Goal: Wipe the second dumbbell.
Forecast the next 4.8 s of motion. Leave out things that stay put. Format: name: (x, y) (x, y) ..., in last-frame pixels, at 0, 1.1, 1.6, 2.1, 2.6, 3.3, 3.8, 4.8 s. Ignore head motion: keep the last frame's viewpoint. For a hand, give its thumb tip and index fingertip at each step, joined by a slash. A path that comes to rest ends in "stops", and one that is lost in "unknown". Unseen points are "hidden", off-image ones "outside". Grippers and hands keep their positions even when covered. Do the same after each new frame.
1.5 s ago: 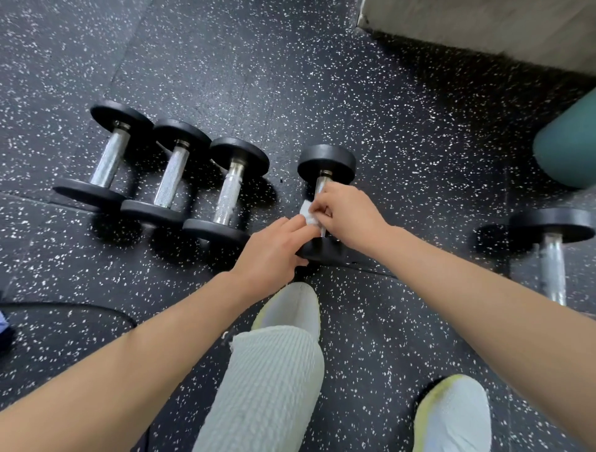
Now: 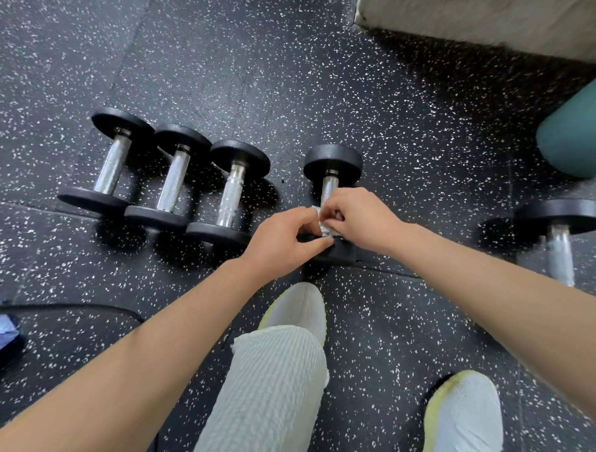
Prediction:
black dumbbell with chrome handle: (329, 204) (333, 206) (336, 207) (339, 206) (340, 207) (345, 206) (348, 207) (351, 208)
small white wipe: (323, 222) (325, 189) (326, 193) (328, 196) (327, 201) (335, 221) (337, 220) (336, 205)
left hand: (328, 241)/(313, 239) (331, 262)/(326, 240) (333, 263)/(331, 241) (340, 265)/(340, 239) (344, 264)/(346, 238) (337, 265)/(328, 241) (339, 267)/(335, 238) (336, 266)/(341, 239)
right hand: (327, 223)/(321, 225) (344, 195)/(345, 197) (341, 193)/(344, 196) (338, 190)/(336, 191) (339, 198)/(337, 200) (340, 222)/(337, 221) (344, 222)/(338, 222) (346, 203)/(345, 203)

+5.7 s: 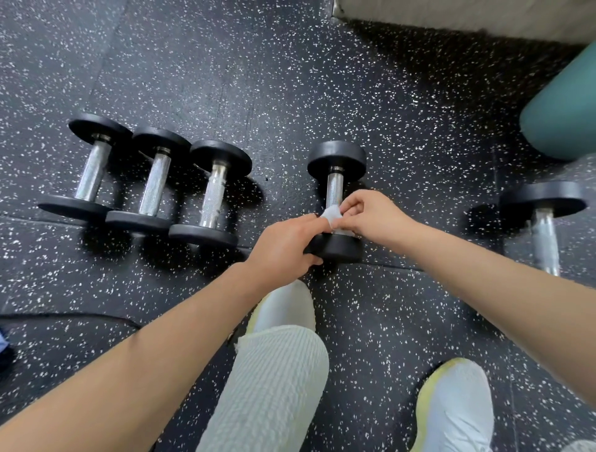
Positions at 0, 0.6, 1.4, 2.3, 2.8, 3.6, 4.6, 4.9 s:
black dumbbell with chrome handle: (334, 201) (336, 201) (337, 202) (341, 202) (343, 202) (345, 200) (352, 202) (351, 203)
small white wipe: (332, 215) (330, 178) (330, 184) (335, 176) (336, 181) (338, 226) (346, 223) (345, 230)
left hand: (320, 261)/(331, 233) (324, 260)/(325, 236) (327, 260)/(330, 236) (338, 261)/(341, 233) (340, 260)/(331, 235) (345, 264)/(330, 239) (351, 264)/(337, 238) (346, 264)/(336, 239)
right hand: (333, 226)/(341, 216) (339, 194)/(339, 192) (341, 195)/(337, 194) (345, 179)/(348, 183) (347, 183)/(345, 183) (350, 232)/(344, 233) (349, 218)/(344, 219) (351, 233)/(345, 233)

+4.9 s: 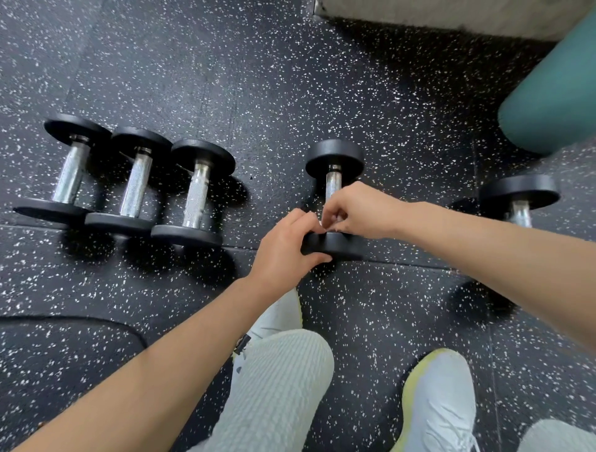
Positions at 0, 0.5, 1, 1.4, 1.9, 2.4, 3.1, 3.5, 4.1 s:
black dumbbell with chrome handle: (332, 199) (336, 200) (342, 200) (341, 200) (345, 200) (346, 202) (356, 204) stops
small white wipe: (328, 226) (335, 221) (332, 211) (330, 177) (333, 174) (340, 175) (345, 204) (350, 220) (348, 206)
left hand: (329, 260)/(319, 236) (334, 260)/(328, 234) (332, 261)/(335, 235) (331, 260)/(336, 234) (328, 256)/(347, 232) (317, 249)/(349, 233) (351, 253)/(348, 234) (356, 254)/(354, 232) (359, 258)/(345, 236)
right hand: (334, 230)/(328, 230) (339, 228)/(331, 230) (340, 209)/(334, 210) (347, 183)/(341, 181) (356, 192)/(350, 190) (366, 191)/(357, 189) (353, 205)/(349, 204) (358, 227)/(351, 227) (359, 210)/(352, 208)

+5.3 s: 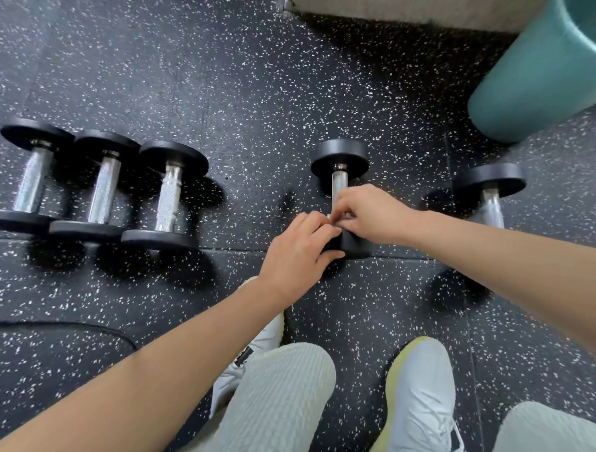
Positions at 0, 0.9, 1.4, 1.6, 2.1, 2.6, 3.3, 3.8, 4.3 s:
black dumbbell with chrome handle: (339, 199) (343, 200) (347, 201) (347, 200) (349, 200) (352, 200) (363, 198) stops
small white wipe: (335, 219) (334, 177) (337, 176) (335, 191) (340, 204) (347, 223) (352, 225) (353, 226) (359, 227)
left hand: (341, 251)/(332, 233) (345, 251)/(342, 232) (346, 250)/(347, 232) (347, 250)/(346, 240) (347, 249)/(353, 236) (340, 253)/(355, 235) (345, 270)/(365, 247) (341, 275)/(361, 253) (344, 274)/(367, 248)
right hand: (341, 223)/(333, 226) (348, 185)/(343, 183) (350, 192)/(347, 193) (352, 197)/(349, 201) (350, 202)/(347, 205) (355, 226)/(347, 227) (366, 226)/(354, 229) (363, 226)/(355, 230) (372, 228)/(363, 231)

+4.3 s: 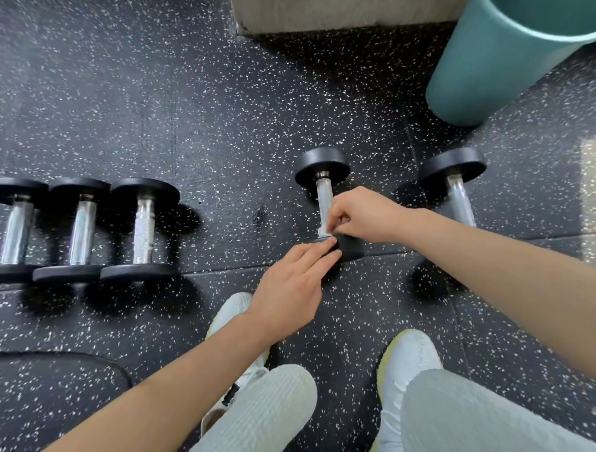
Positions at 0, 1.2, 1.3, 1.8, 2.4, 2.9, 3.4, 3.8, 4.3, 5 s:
black dumbbell with chrome handle: (326, 203) (332, 204) (332, 204) (334, 204) (338, 202) (343, 203) (347, 201) (352, 202) (353, 202) (359, 202)
small white wipe: (325, 232) (320, 185) (319, 185) (320, 183) (329, 197) (333, 200) (339, 206) (345, 211) (347, 224) (352, 215)
left hand: (314, 279)/(333, 252) (318, 276)/(341, 254) (317, 275)/(341, 254) (322, 279)/(343, 254) (325, 277)/(347, 253) (351, 293)/(352, 262) (359, 293)/(360, 266) (355, 292)/(360, 274) (352, 290)/(359, 274) (357, 289)/(365, 273)
right hand: (338, 230)/(329, 235) (341, 197)/(336, 199) (346, 203)/(338, 201) (345, 191)/(335, 193) (350, 209)/(347, 212) (355, 213)/(350, 215) (351, 204)/(348, 208) (359, 211)/(350, 215) (361, 221)/(350, 227) (359, 214)/(355, 215)

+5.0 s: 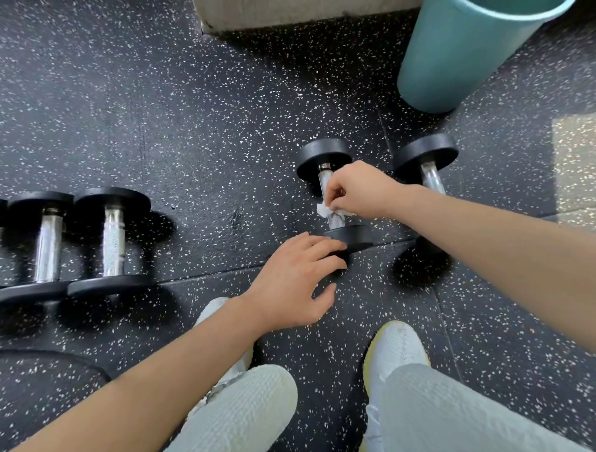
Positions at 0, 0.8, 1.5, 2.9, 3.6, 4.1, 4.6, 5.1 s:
black dumbbell with chrome handle: (331, 196) (335, 195) (343, 195) (353, 193) (355, 193) (357, 192) (361, 192) (365, 191)
small white wipe: (326, 210) (335, 224) (331, 193) (340, 195) (343, 190) (342, 189) (348, 184) (351, 186)
left hand: (333, 285)/(340, 268) (335, 283)/(342, 266) (342, 285)/(351, 273) (346, 282)/(355, 269) (349, 284)/(360, 264) (348, 280)/(359, 258) (349, 278)/(361, 265) (356, 288)/(367, 270)
right hand: (333, 208)/(329, 210) (346, 219)/(339, 223) (338, 186)/(330, 193) (349, 190)/(340, 194) (355, 187)/(345, 194) (352, 183)/(344, 188) (362, 177)/(352, 183) (363, 178)/(354, 185)

